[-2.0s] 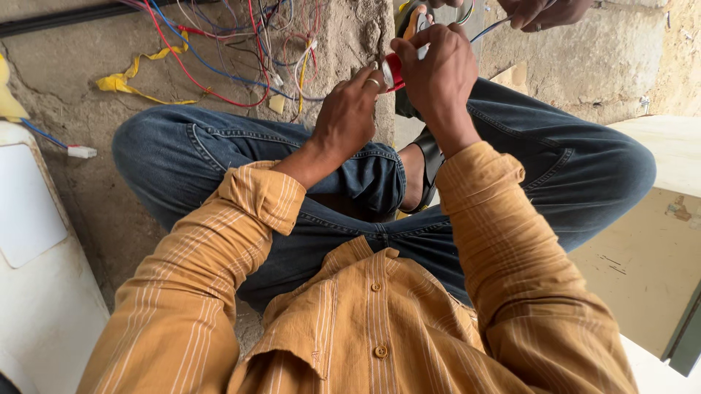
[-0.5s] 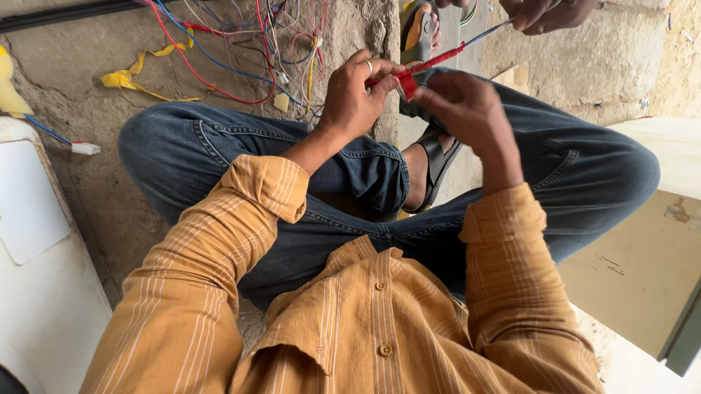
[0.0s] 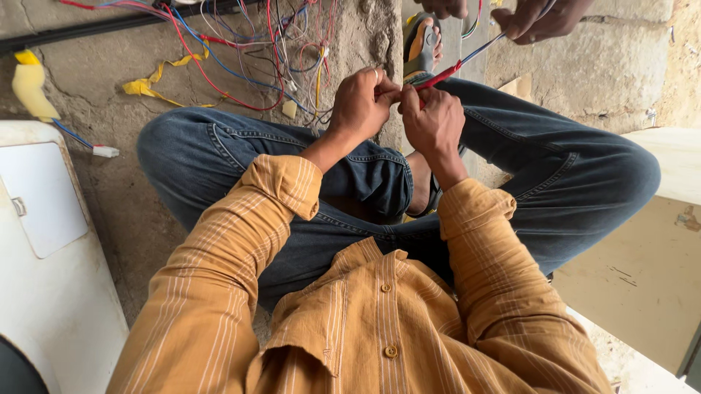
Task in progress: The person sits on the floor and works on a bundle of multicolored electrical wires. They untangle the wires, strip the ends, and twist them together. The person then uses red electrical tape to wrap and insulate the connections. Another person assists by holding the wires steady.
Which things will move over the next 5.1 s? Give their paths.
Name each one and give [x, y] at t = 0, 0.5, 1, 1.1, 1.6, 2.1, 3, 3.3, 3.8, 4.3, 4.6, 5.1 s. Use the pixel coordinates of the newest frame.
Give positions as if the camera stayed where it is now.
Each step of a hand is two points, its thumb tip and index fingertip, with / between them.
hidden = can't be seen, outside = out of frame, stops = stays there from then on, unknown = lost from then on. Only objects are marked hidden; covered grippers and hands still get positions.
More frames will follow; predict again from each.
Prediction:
red electrical tape roll: [417, 101] [423, 115] [470, 119] [450, 129] [423, 109] [386, 108] [398, 87] [362, 99] [415, 84] [404, 84] [402, 85] [412, 72]
bundle of multicolored wires: [294, 57] [292, 54] [296, 46] [295, 46] [341, 38] [332, 76] [279, 34] [287, 30] [294, 23] [372, 34] [386, 9] [362, 50]
left hand: [400, 93]/[390, 92] [393, 108]/[395, 115] [361, 90]/[387, 90] [361, 92]/[389, 83] [367, 110]/[393, 58] [383, 24]/[386, 29] [337, 70]/[327, 56] [335, 71]/[323, 62] [335, 66]/[329, 54] [396, 12]/outside [415, 37]/outside [383, 24]/[384, 16]
right hand: [410, 84]/[409, 106] [432, 82]/[409, 96] [445, 97]/[444, 114] [418, 117]/[426, 119] [388, 98]/[409, 92] [355, 102]/[358, 89] [377, 78]/[371, 68] [345, 91]/[343, 78] [411, 57]/[402, 54] [399, 60]/[390, 62] [396, 59]/[388, 63] [398, 53]/[392, 52]

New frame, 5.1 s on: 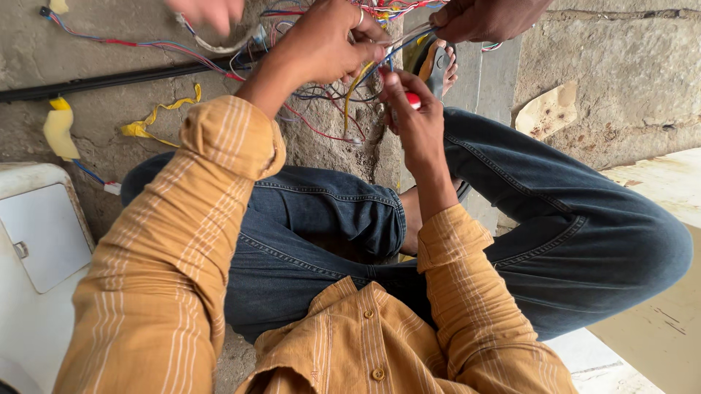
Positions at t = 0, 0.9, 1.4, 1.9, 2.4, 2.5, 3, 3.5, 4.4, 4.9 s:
red electrical tape roll: [410, 101] [413, 127] [436, 118] [435, 105] [457, 109] [450, 110] [438, 132] [460, 151] [467, 148] [424, 154]
bundle of multicolored wires: [356, 82] [392, 81] [387, 78] [383, 96] [392, 86] [391, 88] [394, 88] [417, 95] [403, 95] [373, 91]
left hand: [375, 55]/[377, 46] [388, 78]/[395, 79] [388, 92]/[373, 92] [374, 78]/[371, 85] [360, 74]/[374, 67] [362, 82]/[376, 81] [402, 105]/[380, 96] [403, 95]/[402, 75] [399, 111]/[393, 102] [382, 136]/[375, 120]
right hand: [392, 83]/[388, 80] [430, 109]/[420, 122] [424, 92]/[418, 105] [402, 96]/[409, 78] [439, 101]/[428, 88] [433, 89]/[431, 86] [403, 109]/[414, 117] [429, 132]/[443, 139] [432, 131]/[433, 112] [392, 140]/[403, 126]

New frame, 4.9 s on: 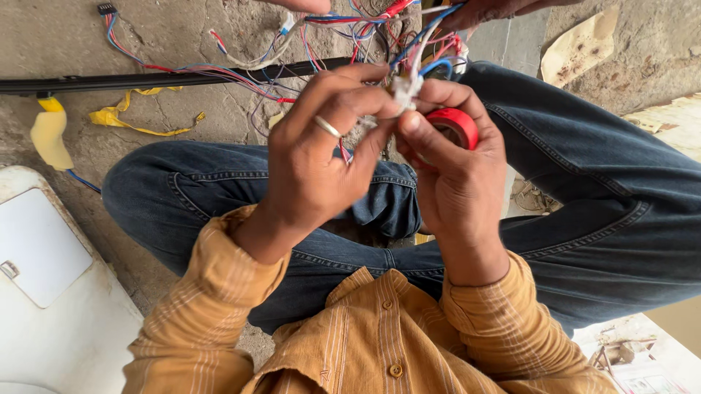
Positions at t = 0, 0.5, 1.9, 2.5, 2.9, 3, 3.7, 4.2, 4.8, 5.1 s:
red electrical tape roll: [450, 130] [422, 125] [432, 104] [514, 72] [486, 101] [483, 105] [477, 130] [456, 162] [449, 159] [402, 155]
bundle of multicolored wires: [383, 49] [372, 44] [399, 45] [418, 35] [397, 4] outside [366, 24] [369, 40] [368, 36] [376, 106]
left hand: [396, 113]/[387, 96] [373, 97]/[377, 91] outside/[369, 18] outside/[391, 1] [389, 39]/[362, 3] [416, 18]/outside [321, 62]/[342, 56] [365, 76]/[353, 70] [387, 135]/[358, 101] [488, 16]/outside
right hand: [409, 114]/[423, 92] [396, 106]/[401, 70] [405, 77]/[409, 77] [474, 37]/[459, 58] [499, 33]/[462, 54] [510, 44]/[470, 56] [479, 84]/[455, 98] [461, 124]/[436, 130] [415, 133]/[413, 132] [360, 139]/[376, 133]

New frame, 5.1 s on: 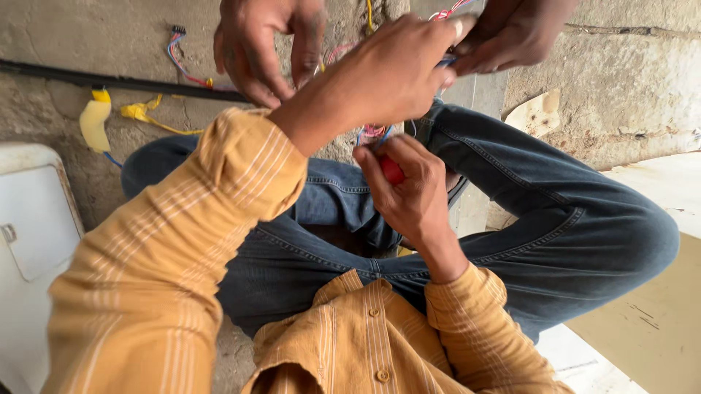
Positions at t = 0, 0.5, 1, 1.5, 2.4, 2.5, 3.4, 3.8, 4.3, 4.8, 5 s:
red electrical tape roll: [391, 170] [418, 168] [410, 201] hidden hidden hidden [371, 126] [369, 116] [377, 120] [377, 82] [363, 80]
bundle of multicolored wires: [372, 129] [375, 94] [365, 89] [362, 94] [341, 100] [341, 95] [335, 96] [327, 95] [326, 104] [317, 96] [320, 98]
left hand: [457, 72]/[464, 31] [371, 82]/[385, 100] [369, 103]/[371, 112] [364, 118]/[366, 120] [359, 123]/[361, 124] [358, 120]/[361, 120] [359, 124]/[362, 110] [357, 127]/[353, 119] [365, 102]/[367, 121] [368, 117]/[359, 113] [373, 116]/[367, 127]
right hand: [359, 153]/[371, 152] [436, 126]/[402, 165] [405, 234]/[399, 229] [450, 356]/[432, 319] [499, 368]/[477, 361] [462, 344]/[446, 334] [373, 147]/[373, 137] [364, 139]/[370, 127] [371, 143]/[388, 111] [366, 97]/[377, 93] [360, 98]/[392, 102]

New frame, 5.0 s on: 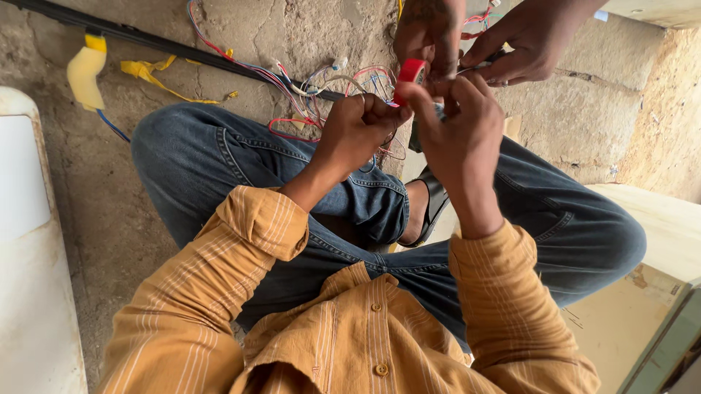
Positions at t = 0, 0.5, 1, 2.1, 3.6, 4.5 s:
red electrical tape roll: [409, 80] [430, 125] [430, 92] [427, 92] [489, 88] [462, 90]
bundle of multicolored wires: [353, 88] [372, 87] [368, 90] [371, 80] [390, 78] [365, 94]
left hand: [404, 117]/[393, 127] [421, 113]/[406, 124] [419, 127]/[418, 120] [434, 90]/[411, 116] [467, 128]/[446, 112] [450, 122]/[429, 111]
right hand: [402, 97]/[431, 107] [432, 127]/[429, 124] [438, 88]/[445, 88] [439, 117]/[460, 109] [491, 94]/[475, 89] [465, 105]/[460, 94]

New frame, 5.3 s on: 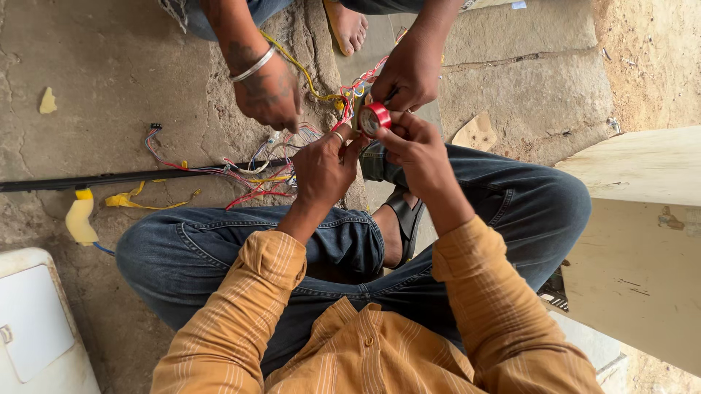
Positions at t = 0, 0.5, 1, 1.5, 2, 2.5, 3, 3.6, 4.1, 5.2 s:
red electrical tape roll: [375, 119] [376, 134] [397, 122] [375, 130] [388, 130] [371, 89] [382, 122] [370, 117] [361, 113] hidden
bundle of multicolored wires: [290, 155] [289, 159] [290, 158] [286, 162] [283, 162] [287, 161] [292, 162] [277, 164] stops
left hand: [364, 140]/[353, 140] [359, 129]/[359, 143] [365, 131]/[362, 133] [366, 110]/[365, 131] [369, 122]/[363, 101] [369, 114]/[372, 121] [375, 110]/[378, 118] [354, 123]/[354, 115] [348, 121]/[351, 130] [351, 130]/[359, 122]
right hand: [381, 125]/[376, 120] [366, 139]/[375, 131] [403, 122]/[397, 112] [372, 146]/[385, 129] [392, 135]/[389, 129] [380, 142]/[395, 110] [381, 127]/[381, 119] [363, 125]/[361, 112] [365, 102]/[357, 79] [355, 115]/[352, 111]

